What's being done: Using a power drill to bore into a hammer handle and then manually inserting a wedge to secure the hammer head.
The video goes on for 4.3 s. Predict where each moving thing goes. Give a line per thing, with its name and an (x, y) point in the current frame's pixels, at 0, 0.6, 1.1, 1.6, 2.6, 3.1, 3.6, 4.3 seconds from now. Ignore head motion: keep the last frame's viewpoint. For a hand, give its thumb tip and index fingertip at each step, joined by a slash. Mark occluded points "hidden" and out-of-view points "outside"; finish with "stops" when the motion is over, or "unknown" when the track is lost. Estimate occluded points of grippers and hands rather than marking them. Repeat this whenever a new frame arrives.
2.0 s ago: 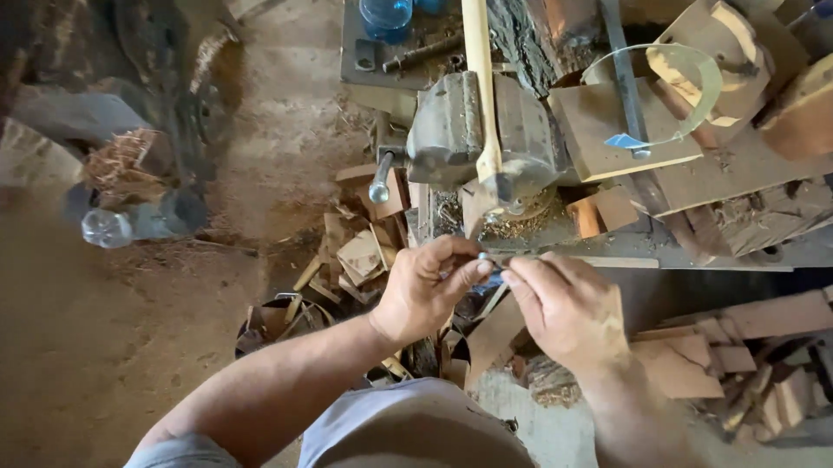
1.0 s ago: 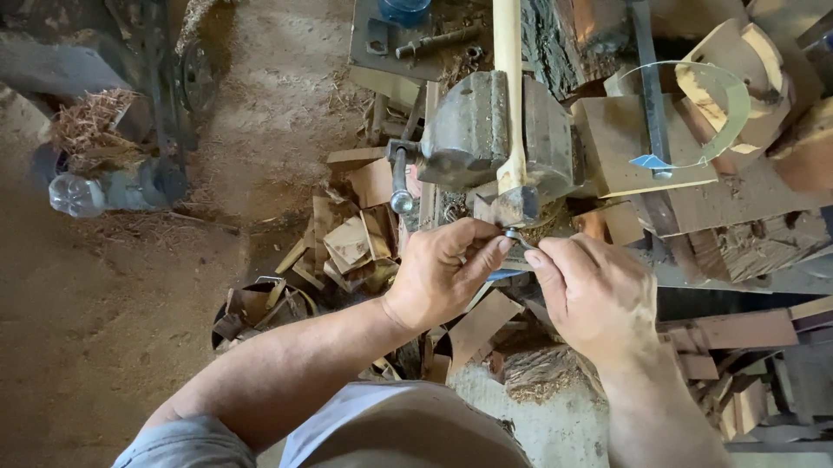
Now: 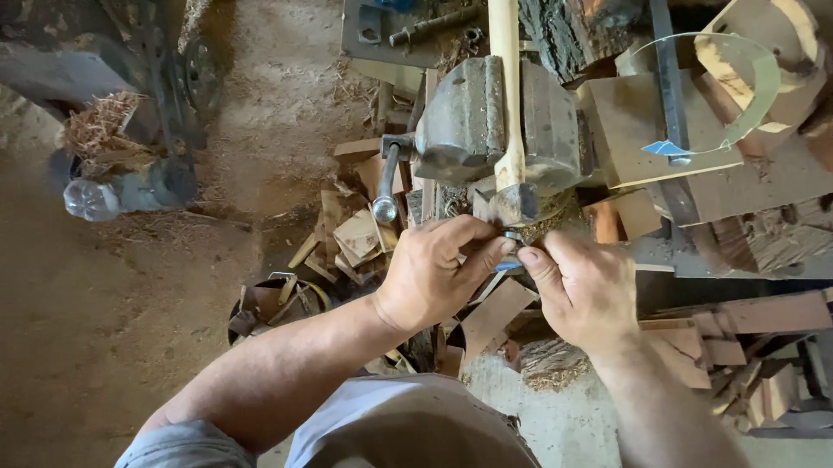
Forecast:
left hand: (500, 240)/(492, 239) (508, 238)/(496, 240) (503, 256)/(500, 251) (501, 249)/(495, 250) (508, 244)/(499, 250) (511, 252)/(506, 256) (508, 259)/(495, 254) (491, 281)/(483, 280)
right hand: (528, 251)/(546, 268) (522, 243)/(505, 266) (515, 257)/(505, 267) (532, 256)/(560, 260) (524, 249)/(525, 263) (524, 251)/(512, 262) (529, 266)/(555, 266) (525, 247)/(561, 262)

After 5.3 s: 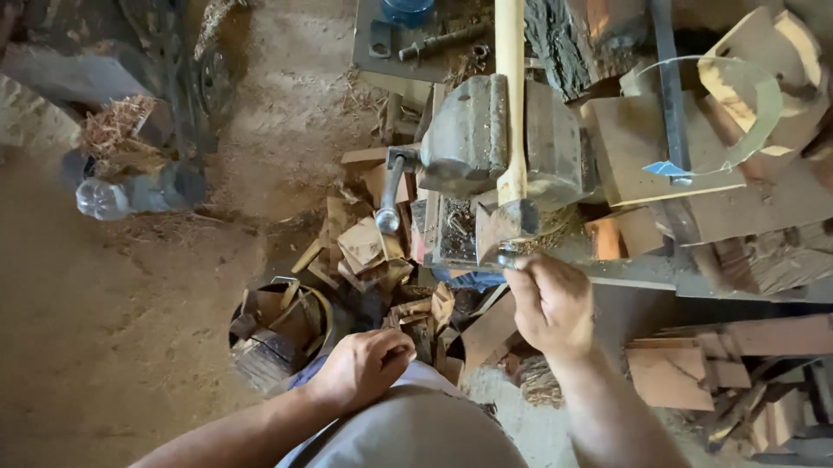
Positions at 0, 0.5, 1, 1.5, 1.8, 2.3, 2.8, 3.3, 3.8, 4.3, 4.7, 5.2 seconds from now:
small metal wrench: (510, 259) (519, 257) (511, 254) (507, 250) (506, 250) (520, 250) (527, 273) (511, 258) (507, 252) (510, 247) (519, 251) (531, 273)
left hand: (406, 354)/(407, 357) (401, 354)/(402, 357) (390, 357)/(389, 363) (385, 355)/(385, 362) (387, 353)/(387, 358) (376, 367)/(373, 370) (391, 370)/(392, 375) (389, 366)/(389, 371) (385, 362)/(386, 368) (388, 357)/(387, 359) (381, 369)/(377, 373) (395, 370)/(396, 374)
right hand: (518, 270)/(517, 283) (517, 265)/(550, 278) (520, 259)/(559, 277) (516, 251)/(556, 271) (510, 244)/(553, 265) (521, 258)/(530, 282) (530, 281)/(546, 294) (517, 259)/(551, 274) (513, 256)/(547, 275) (512, 251)/(550, 270) (522, 261)/(528, 279) (540, 280)/(554, 285)

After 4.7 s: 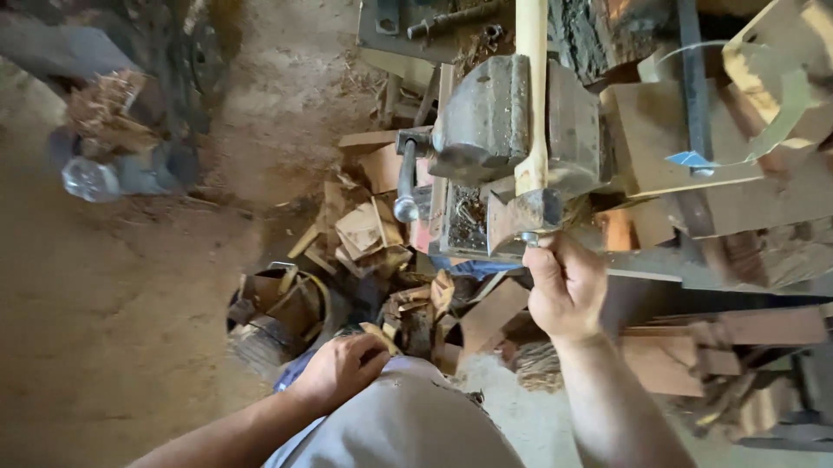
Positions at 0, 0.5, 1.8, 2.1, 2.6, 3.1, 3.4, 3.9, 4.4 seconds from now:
small metal wrench: (534, 241) (546, 263) (531, 238) (534, 238) (533, 240) (547, 251) (534, 243) (533, 239) (542, 242)
left hand: (385, 357)/(381, 361) (400, 358)/(400, 362) (397, 350)/(396, 356) (396, 350)/(395, 355) (395, 360)/(391, 365) (401, 362)/(398, 365) (399, 359)/(396, 363) stops
right hand: (538, 251)/(541, 269) (556, 271)/(569, 276) (540, 237)/(573, 257) (539, 254)/(568, 257) (537, 249)/(528, 264) (551, 262)/(572, 255) (540, 245)/(569, 249) (535, 245)/(567, 255) (546, 253)/(581, 259)

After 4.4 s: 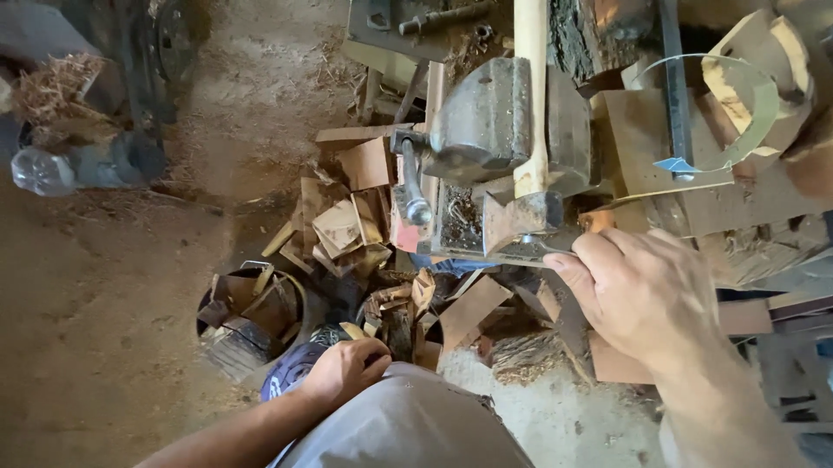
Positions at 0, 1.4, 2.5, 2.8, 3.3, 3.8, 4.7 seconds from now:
small metal wrench: (547, 247) (549, 268) (550, 247) (551, 248) (544, 263) (564, 261) (543, 253)
silver hex-head screw: (526, 238) (533, 242) (532, 238) (537, 242) (534, 243) (547, 252) (522, 245)
left hand: (388, 359)/(387, 364) (386, 371)/(386, 375) (385, 363)/(384, 366) (371, 372)/(366, 377) (384, 375)/(383, 378) (388, 374)/(388, 375) (387, 364)/(385, 369)
right hand: (552, 259)/(585, 264) (565, 283)/(586, 281) (559, 258)/(591, 263) (565, 258)/(569, 269) (566, 271)/(557, 288) (578, 277)/(609, 280) (549, 250)/(609, 282)

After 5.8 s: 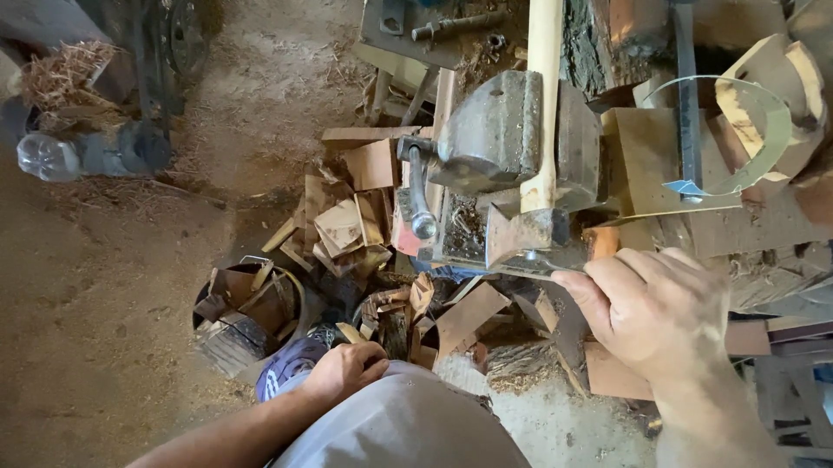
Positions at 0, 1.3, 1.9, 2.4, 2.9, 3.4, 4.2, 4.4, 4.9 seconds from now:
small metal wrench: (548, 264) (556, 288) (546, 268) (542, 261) (550, 265) (545, 263) (556, 278) (548, 272) (542, 268)
left hand: (387, 362)/(384, 365) (377, 378)/(374, 382) (377, 374)/(374, 376) (381, 370)/(378, 374) (380, 369)/(377, 372) (366, 379)/(360, 384) (381, 383)/(381, 385) (376, 380)/(375, 383) (375, 373)/(376, 378)
right hand: (555, 269)/(603, 289) (567, 310)/(579, 318) (551, 279)/(607, 299) (549, 266)/(603, 293) (546, 268)/(591, 285) (548, 270)/(541, 280) (569, 291)/(593, 291) (556, 283)/(596, 285) (551, 268)/(598, 291)

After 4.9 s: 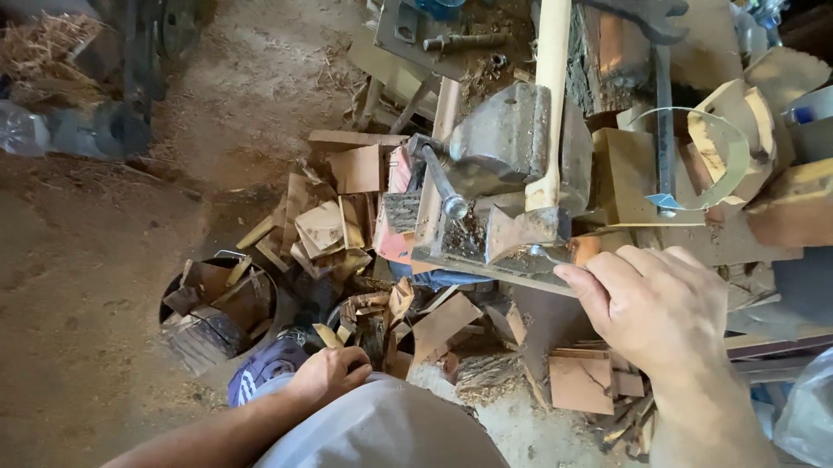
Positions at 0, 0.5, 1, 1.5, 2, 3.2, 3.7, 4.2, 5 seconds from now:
small metal wrench: (551, 259) (552, 258) (559, 259) (544, 261) (563, 265) (560, 259) (559, 284) (563, 267) (562, 262)
silver hex-head screw: (535, 250) (535, 249) (544, 251) (533, 254) (546, 249) (548, 251) (553, 257) (542, 255) (536, 249)
left hand: (368, 366)/(367, 371) (370, 365)/(367, 371) (369, 367)/(367, 369) (357, 373)/(351, 376) (372, 372)/(367, 376) (352, 378)/(347, 380) (367, 379)/(363, 380) (367, 380)/(364, 383) (362, 370)/(359, 376)
right hand: (560, 258)/(599, 281) (560, 262)/(587, 277) (571, 270)/(587, 280) (559, 267)/(543, 282) (578, 281)/(593, 288) (577, 267)/(575, 284) (575, 295)/(572, 318) (578, 278)/(595, 281) (551, 264)/(597, 280)

